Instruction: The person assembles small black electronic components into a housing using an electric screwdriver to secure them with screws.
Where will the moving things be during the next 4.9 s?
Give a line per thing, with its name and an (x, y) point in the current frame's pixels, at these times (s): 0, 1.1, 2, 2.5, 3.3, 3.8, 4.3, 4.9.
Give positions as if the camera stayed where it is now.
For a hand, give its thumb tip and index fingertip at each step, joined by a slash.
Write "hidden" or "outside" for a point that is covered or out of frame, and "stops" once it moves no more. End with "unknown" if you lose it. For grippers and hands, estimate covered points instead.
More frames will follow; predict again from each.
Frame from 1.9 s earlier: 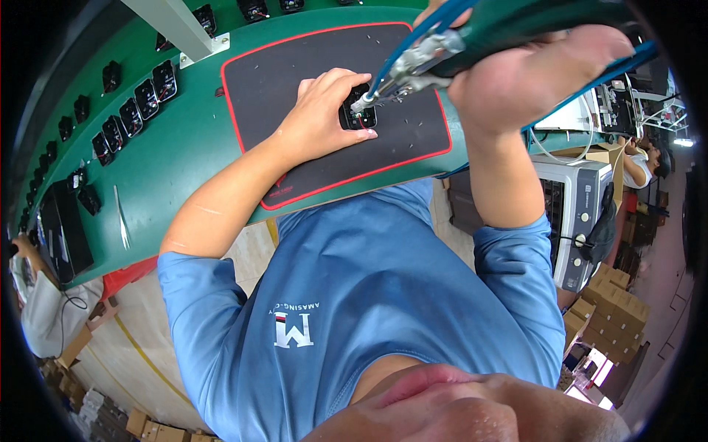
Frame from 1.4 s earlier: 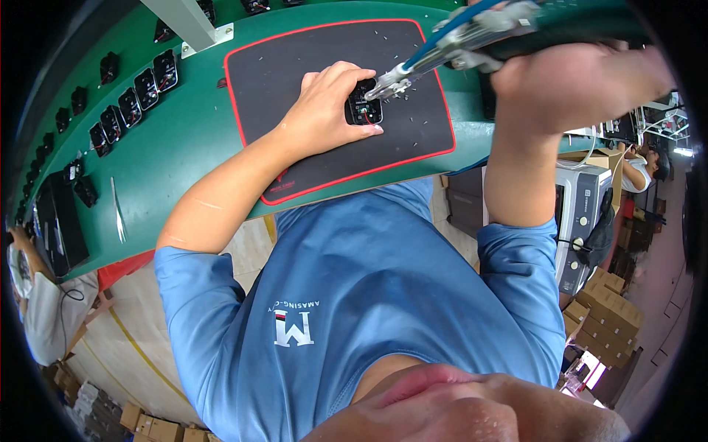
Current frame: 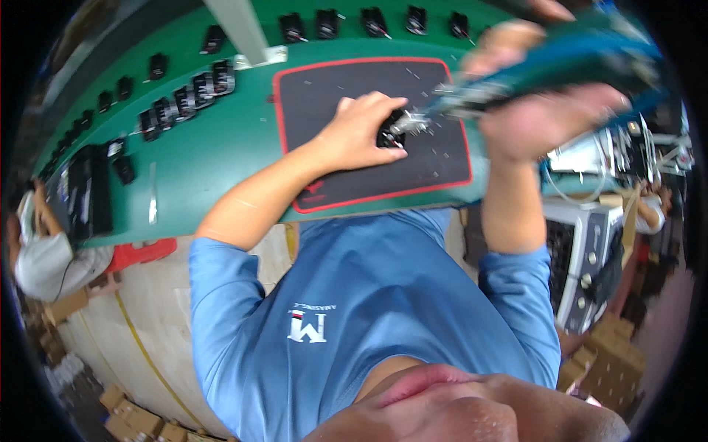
green electric screwdriver: (548, 69) (580, 133) (534, 89) (525, 96) (527, 83) (505, 83) (544, 80) (509, 83)
small black housing: (392, 129) (167, 59) stops
small black housing: (212, 39) (203, 34) (399, 136) (399, 139) (399, 143) stops
left hand: (397, 156)/(404, 105) (213, 50)/(210, 13) (406, 163)/(405, 113) unknown
right hand: (606, 103)/(534, 47) (600, 176)/(536, 89) (616, 125)/(508, 26) (608, 137)/(500, 36) (642, 133)/(517, 1) (582, 122)/(475, 30) (663, 143)/outside (584, 125)/(483, 31)

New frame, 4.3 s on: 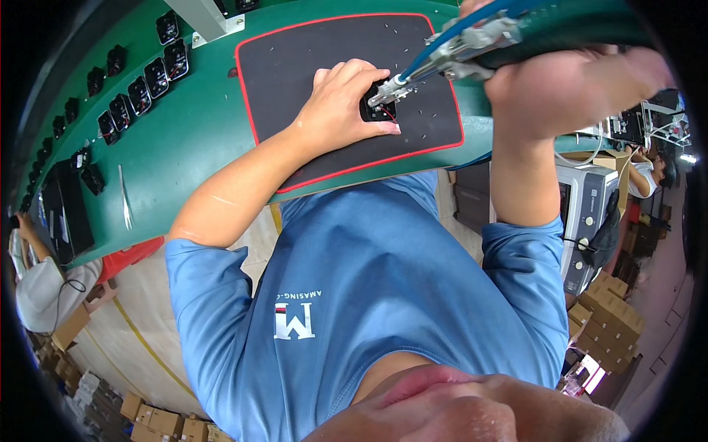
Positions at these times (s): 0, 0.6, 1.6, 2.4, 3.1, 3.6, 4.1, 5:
green electric screwdriver: (559, 28) (507, 30) (614, 59) (590, 55) (561, 48) (526, 54) (528, 56) (517, 48)
small black housing: (378, 103) (377, 105) (125, 43) (112, 63) stops
small black housing: (167, 27) (167, 27) hidden (160, 39) (402, 107) (388, 103) stops
left hand: (392, 136)/(381, 78) (390, 131)/(388, 80) (160, 53)/(147, 13) (137, 65)/(166, 27) (380, 130)/(389, 74) (383, 132)/(388, 77) stops

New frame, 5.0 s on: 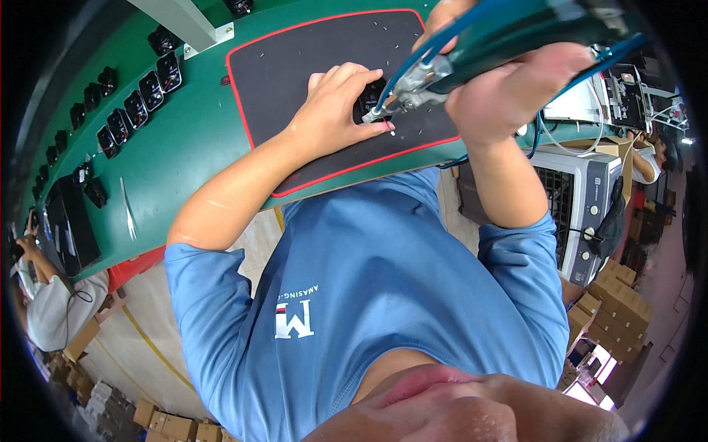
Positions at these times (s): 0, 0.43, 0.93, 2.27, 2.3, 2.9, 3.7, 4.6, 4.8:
green electric screwdriver: (509, 39) (503, 27) (495, 31) (586, 66) (588, 67) (545, 36) (507, 44) (516, 54) (521, 63)
small black housing: (372, 103) (374, 109) (373, 107) hidden hidden (94, 93) stops
small black housing: (163, 40) (163, 40) (163, 40) (137, 51) (131, 51) (370, 107) stops
left hand: (383, 128)/(383, 76) (384, 133)/(383, 83) (382, 131)/(377, 86) (133, 66)/(146, 31) (128, 66)/(137, 26) (376, 139)/(372, 75) (383, 136)/(376, 78) stops
right hand: (632, 87)/outside (621, 95)/outside (580, 82)/outside (623, 112)/(536, 16) (625, 113)/(536, 14) unknown

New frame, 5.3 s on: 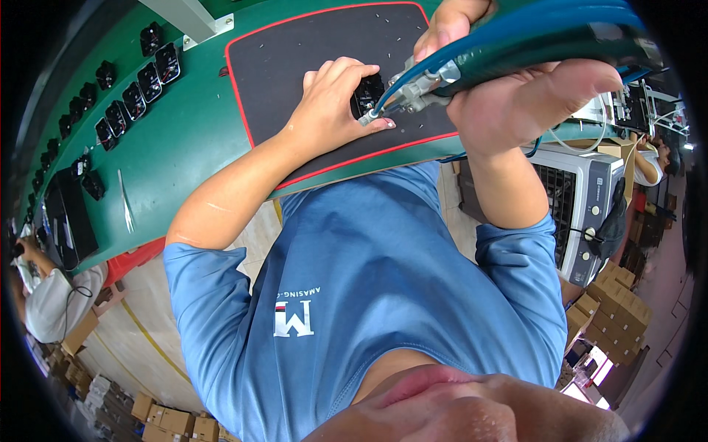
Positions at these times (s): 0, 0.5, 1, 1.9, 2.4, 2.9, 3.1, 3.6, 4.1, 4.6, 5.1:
green electric screwdriver: (525, 50) (515, 44) (511, 43) (514, 17) (487, 24) (617, 53) (600, 48) (592, 69) (579, 47) (520, 30) (494, 23)
small black housing: (367, 96) (368, 97) (368, 98) (369, 101) (372, 105) (318, 87) (126, 58) (110, 68) (95, 79) stops
small black housing: (150, 39) (150, 39) (150, 39) (150, 39) (150, 39) (150, 39) (150, 39) (150, 39) (156, 43) (373, 94) (374, 90)
left hand: (383, 130)/(376, 71) (386, 130)/(377, 71) (384, 129)/(375, 72) (383, 131)/(378, 79) (385, 131)/(376, 83) (330, 114)/(340, 49) (137, 73)/(124, 35) (115, 76)/(137, 31) (181, 64)/(179, 12) (372, 114)/(378, 58) (381, 114)/(381, 59)
right hand: (657, 136)/outside (642, 119)/outside (645, 86)/outside unknown

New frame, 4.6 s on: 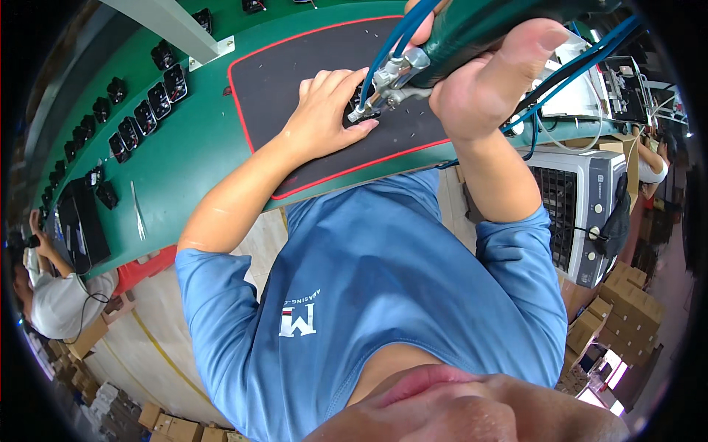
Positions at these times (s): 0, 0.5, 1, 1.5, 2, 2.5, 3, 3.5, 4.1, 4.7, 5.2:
green electric screwdriver: (476, 28) (457, 26) (495, 15) (429, 17) (422, 22) (571, 22) (565, 50) (549, 28) (460, 45) (447, 38) (426, 32)
small black housing: (361, 107) (362, 104) (361, 104) (362, 106) (361, 105) (143, 71) (124, 86) (111, 98) stops
small black housing: (163, 54) (163, 54) (163, 54) (163, 54) (163, 54) (163, 54) (163, 54) (203, 69) (361, 118) stops
left hand: (367, 126)/(368, 73) (376, 126)/(371, 73) (373, 130)/(366, 78) (377, 131)/(370, 78) (376, 129)/(371, 78) (163, 81)/(141, 44) (136, 85)/(152, 50) (243, 96)/(243, 43) (374, 144)/(365, 90) (376, 137)/(368, 86) (380, 142)/(372, 83)
right hand: (598, 54)/outside (562, 55)/outside (649, 74)/outside (572, 34)/(394, 4) (541, 42)/(386, 3) (644, 84)/outside (598, 86)/(503, 13) (602, 66)/outside (577, 83)/(413, 45) (587, 66)/outside (569, 44)/outside

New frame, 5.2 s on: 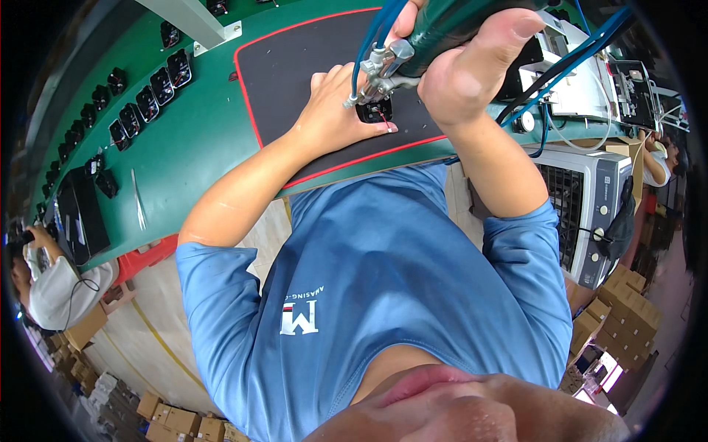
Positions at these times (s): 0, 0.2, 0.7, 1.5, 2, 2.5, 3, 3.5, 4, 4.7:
green electric screwdriver: (448, 22) (445, 24) (511, 15) (453, 23) (428, 22) (579, 11) (569, 52) (565, 50) (483, 24) (526, 12)
small black housing: (374, 106) (374, 105) (374, 105) (374, 106) (373, 106) (184, 63) (154, 64) (122, 68) stops
small black housing: (169, 34) (169, 34) (169, 34) (169, 34) (169, 34) (169, 34) (169, 34) (161, 54) (366, 98) (373, 95)
left hand: (390, 132)/(384, 73) (390, 132)/(383, 74) (391, 133)/(379, 76) (390, 133)/(385, 75) (390, 132)/(385, 75) (198, 82)/(184, 40) (134, 70)/(162, 25) (189, 80)/(192, 21) (376, 117)/(382, 66) (386, 125)/(374, 72)
right hand: (591, 47)/outside (531, 36)/outside unknown

